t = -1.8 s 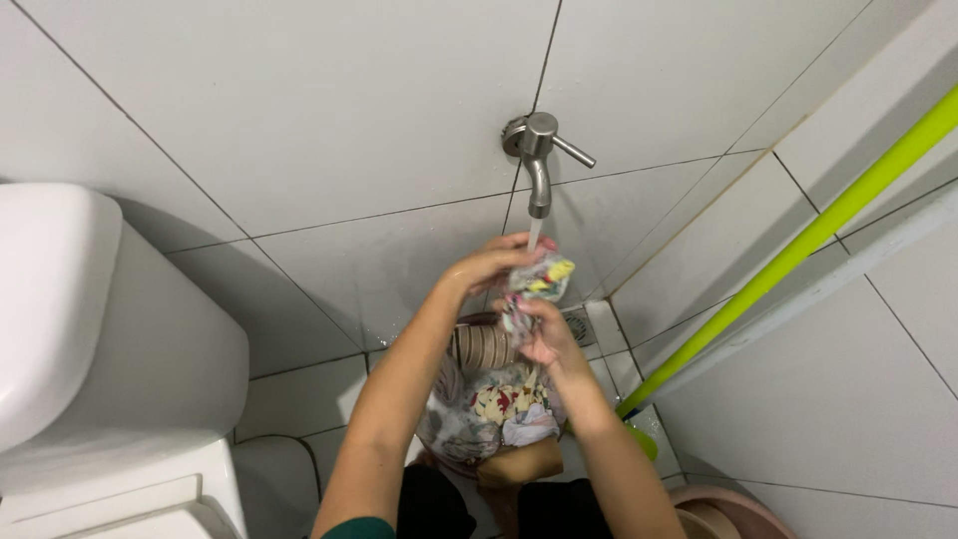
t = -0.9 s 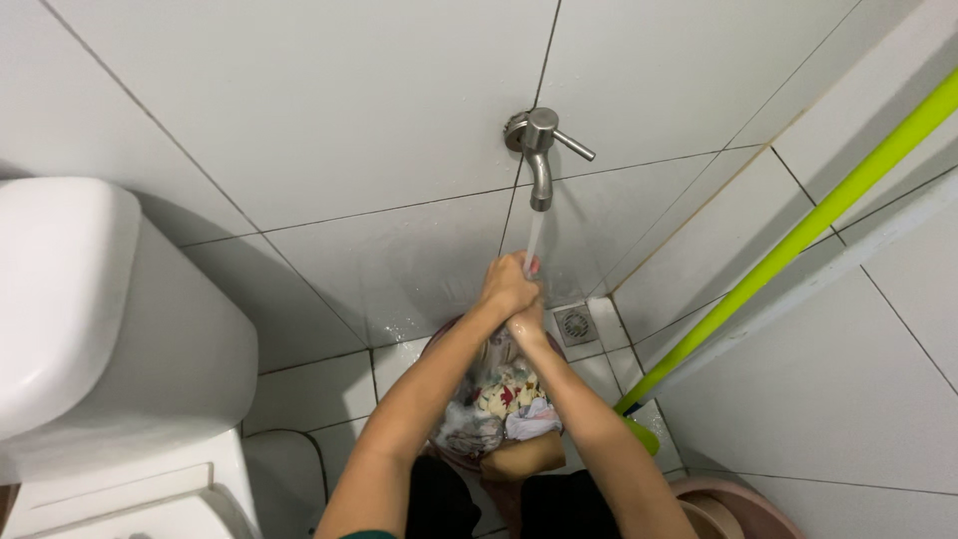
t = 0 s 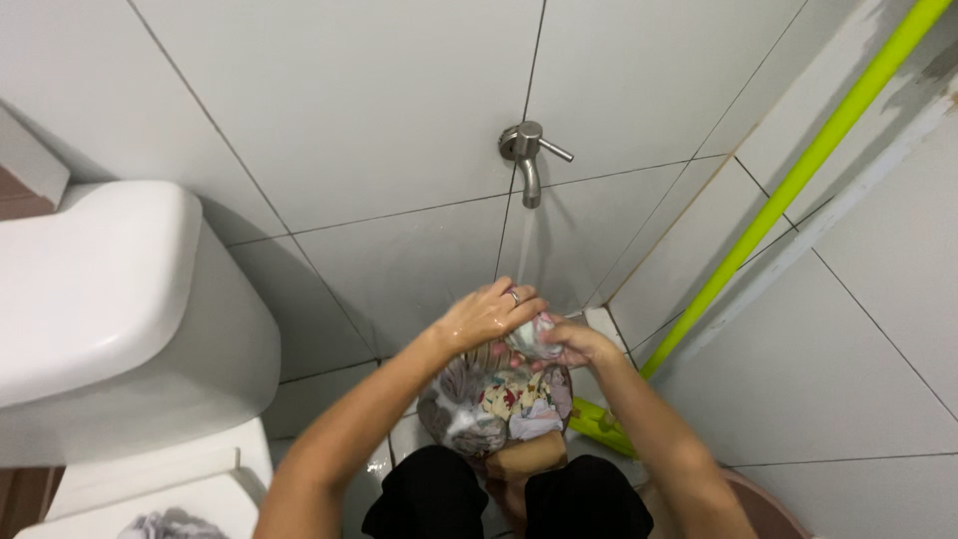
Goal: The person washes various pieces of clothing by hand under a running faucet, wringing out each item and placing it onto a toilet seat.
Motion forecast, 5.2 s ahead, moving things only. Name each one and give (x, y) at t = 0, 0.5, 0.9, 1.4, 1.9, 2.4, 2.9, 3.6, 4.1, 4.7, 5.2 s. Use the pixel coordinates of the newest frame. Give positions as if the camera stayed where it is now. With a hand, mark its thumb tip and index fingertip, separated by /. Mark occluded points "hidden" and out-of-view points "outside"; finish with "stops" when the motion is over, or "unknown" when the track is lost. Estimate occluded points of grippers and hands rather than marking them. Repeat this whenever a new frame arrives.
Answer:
pale green garment with pink and yellow print: (534, 332) (515, 296) (504, 324) (472, 346) outside outside outside outside stops
lilac underwear: (454, 380) (454, 380) (454, 380) (454, 380) (454, 380) (454, 380) (454, 380) (454, 380) (454, 380) (447, 384) (479, 366)
left hand: (519, 316)/(545, 298) (524, 313)/(507, 293) (521, 346)/(520, 348) (489, 355)/(458, 290) outside/(143, 480) outside/(95, 501) (120, 524)/(136, 503) outside/(98, 499) (429, 400)/(433, 375) (451, 441)/(449, 428) (469, 358)/(478, 350)
right hand: (541, 301)/(507, 319) (523, 289)/(510, 246) (512, 317)/(494, 297) (507, 317)/(476, 292) outside/(223, 425) (336, 487)/(319, 399) (386, 445)/(385, 399) outside/(246, 508) (485, 346)/(487, 329) (506, 347)/(511, 329) (504, 362)/(509, 332)

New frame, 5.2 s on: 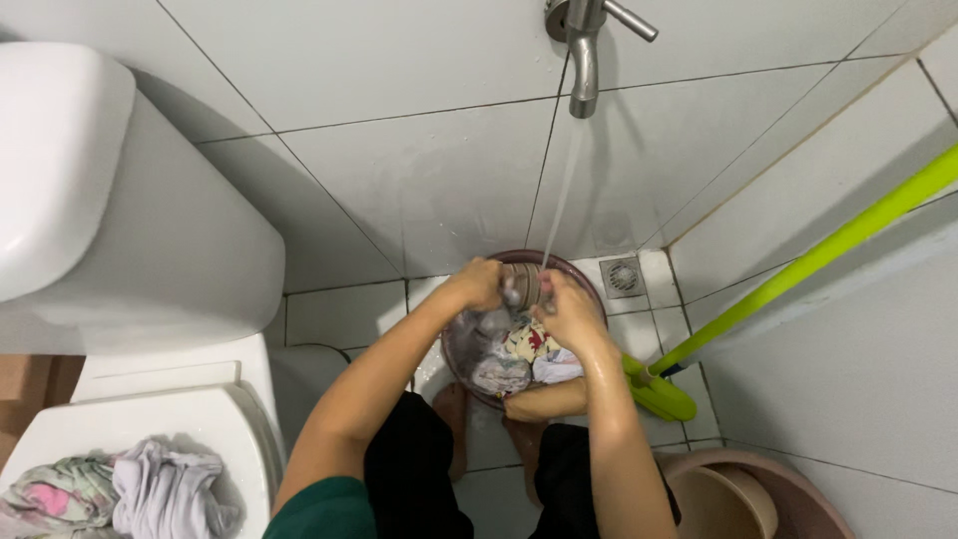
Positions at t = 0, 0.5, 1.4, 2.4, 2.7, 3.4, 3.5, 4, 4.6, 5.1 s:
lilac underwear: (503, 307) (510, 294) (512, 307) (535, 265) (542, 250) (560, 265) (560, 260) (553, 271) (538, 313) (541, 324)
left hand: (493, 296)/(505, 288) (484, 258)/(499, 250) (484, 318)/(474, 309) (512, 264)/(515, 218) (535, 210)/(532, 206) (524, 203)/(519, 213) (513, 204)/(524, 211) (517, 231)/(531, 227) (529, 323)/(543, 301) (499, 320)/(535, 315)
right hand: (530, 307)/(540, 274) (534, 286)/(542, 288) (532, 313)/(549, 302) (534, 275)/(566, 242) (561, 257)/(575, 237) (646, 251)/(631, 254) (642, 251)/(627, 256) (610, 305)/(589, 279) (549, 334)/(549, 312) (539, 360)/(539, 340)

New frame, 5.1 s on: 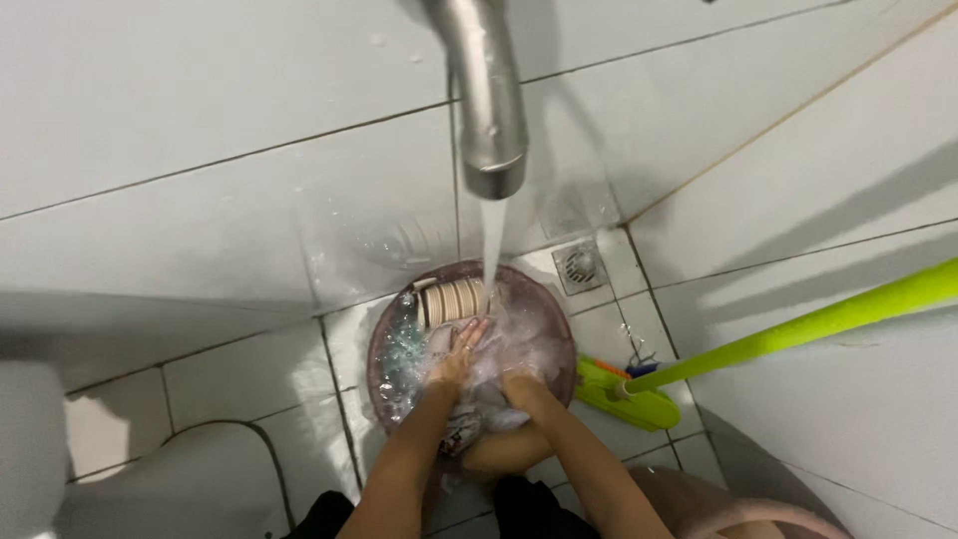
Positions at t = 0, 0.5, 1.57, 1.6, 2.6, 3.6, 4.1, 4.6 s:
lilac underwear: (501, 352) (511, 338) (531, 334) (532, 334) (493, 327) (496, 308) (498, 304) (499, 301)
left hand: (450, 351)/(493, 339) (468, 359)/(485, 332) (507, 358)/(502, 340) (507, 360)/(500, 343) (418, 290)/(447, 243) (508, 208)/(497, 212) (523, 243)/(528, 243) (470, 233)/(466, 224)
right hand: (504, 387)/(502, 362) (553, 331)/(555, 336) (525, 357)/(522, 344) (525, 359)/(523, 347) (584, 333)/(565, 280) (530, 228)/(501, 226) (500, 284)/(507, 263) (572, 239)/(533, 237)

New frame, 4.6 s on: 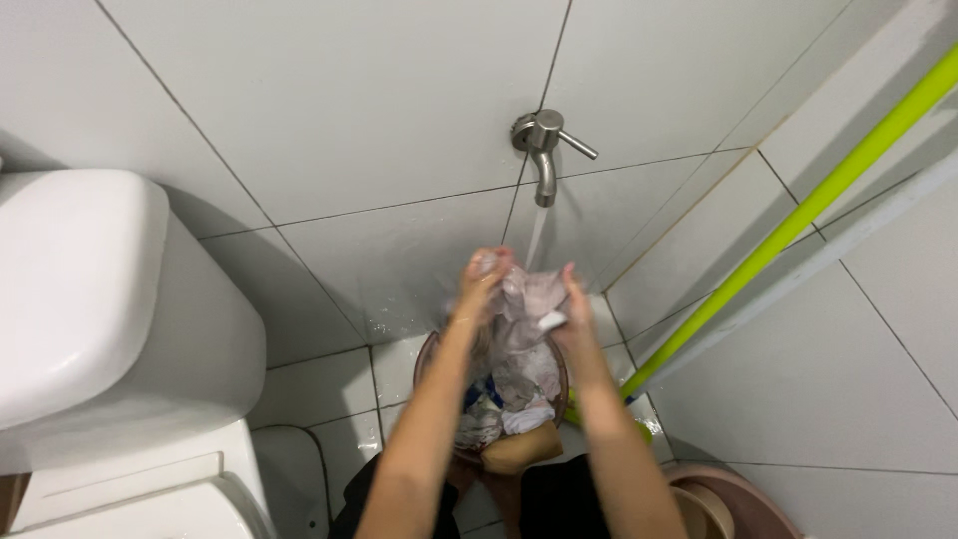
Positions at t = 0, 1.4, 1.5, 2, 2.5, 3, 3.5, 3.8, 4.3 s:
lilac underwear: (524, 307) (537, 294) (545, 289) (527, 300) (538, 292) (550, 294) (542, 286) (526, 301) (540, 320)
left hand: (508, 262)/(504, 259) (510, 255)/(538, 254) (549, 286)/(532, 270) (502, 256)/(507, 265) (527, 318)/(512, 280) (515, 312)/(511, 298) (548, 267)/(537, 283) (544, 257)/(536, 268) (574, 297)/(537, 281)
right hand: (568, 266)/(543, 269) (558, 266)/(549, 264) (553, 262)/(544, 262) (546, 256)/(537, 261) (542, 272)/(565, 282) (626, 245)/(604, 239) (572, 245)/(551, 259) (550, 261)/(537, 265) (557, 316)/(565, 275)

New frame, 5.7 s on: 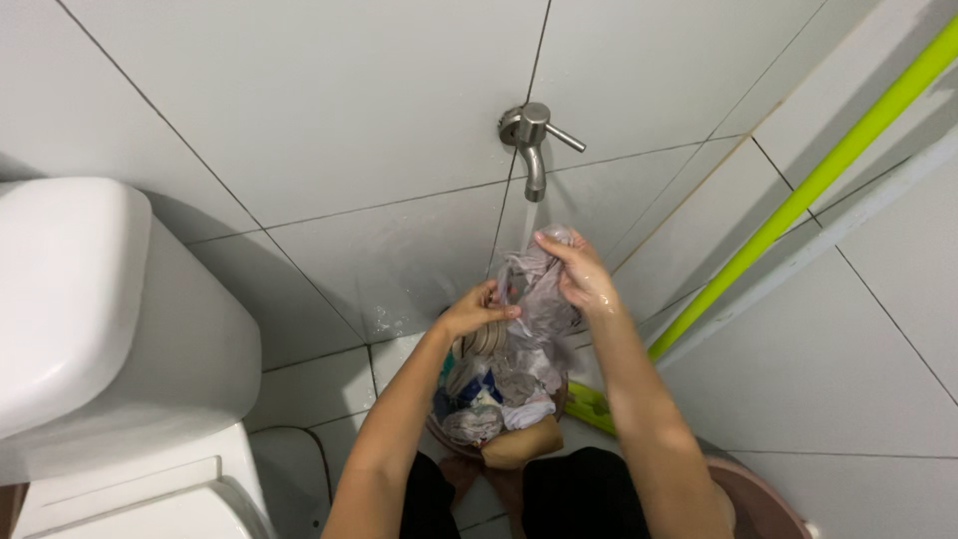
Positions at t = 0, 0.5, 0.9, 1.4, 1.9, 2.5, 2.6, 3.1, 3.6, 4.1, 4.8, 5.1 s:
lilac underwear: (539, 292) (525, 293) (511, 294) (512, 271) (521, 306) (519, 281) (522, 264) (509, 294) (498, 295) (508, 286) (512, 302) (521, 295)
left hand: (517, 313)/(516, 291) (529, 299)/(529, 287) (513, 265)/(512, 237) (528, 263)/(517, 269) (530, 295)/(531, 244) (507, 253)/(488, 223) (536, 255)/(520, 239) (511, 275)/(489, 205) (497, 241)/(499, 243) (532, 247)/(524, 257) (526, 277)/(517, 239) (522, 296)/(520, 283)
right hand: (543, 233)/(539, 230) (536, 264)/(535, 246) (541, 326)/(541, 307) (539, 226)/(523, 232) (502, 282)/(502, 277) (551, 267)/(538, 263) (558, 249)/(540, 253) (535, 229)/(525, 238) (533, 301)/(531, 288) (522, 259)/(516, 255) (540, 258)/(522, 270) (534, 282)/(536, 272)

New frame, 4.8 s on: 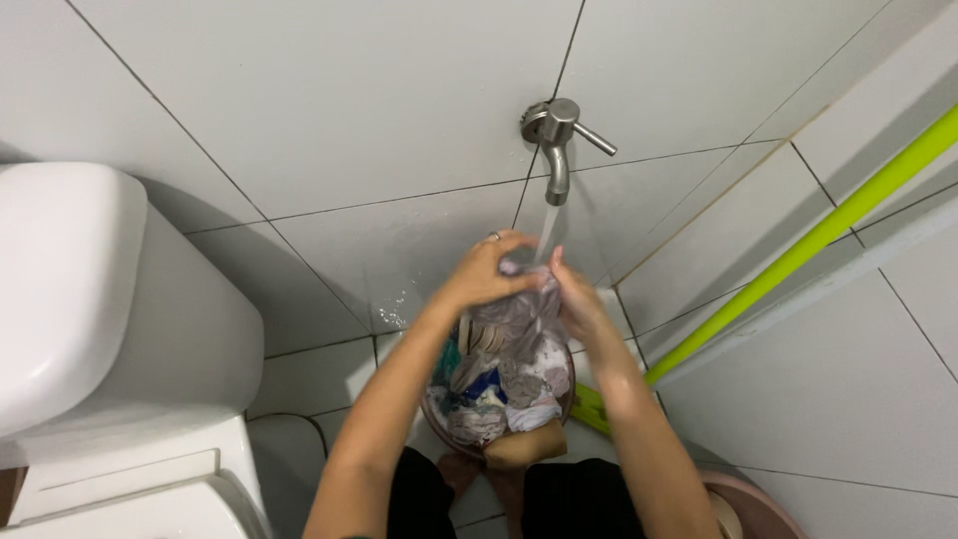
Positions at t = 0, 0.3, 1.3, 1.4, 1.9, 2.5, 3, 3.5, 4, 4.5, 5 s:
lilac underwear: (524, 302) (534, 296) (533, 317) (525, 317) (502, 302) (496, 292) (540, 288) (551, 285) (561, 314) (532, 299) (541, 273)
left hand: (540, 278)/(532, 238) (535, 298)/(534, 283) (543, 273)/(515, 253) (544, 288)/(525, 262) (505, 284)/(499, 283) (482, 286)/(483, 278) (574, 280)/(556, 279) (531, 326)/(526, 277) (499, 307)/(508, 286) (554, 286)/(564, 240) (504, 276)/(501, 257)
right hand: (555, 257)/(536, 269) (548, 283)/(551, 273) (553, 259)/(544, 265) (542, 274)/(540, 274) (526, 295)/(533, 287) (536, 301)/(534, 293) (561, 250)/(545, 244) (604, 212)/(599, 235) (654, 271)/(656, 285) (518, 271)/(525, 260) (559, 222)/(553, 223)

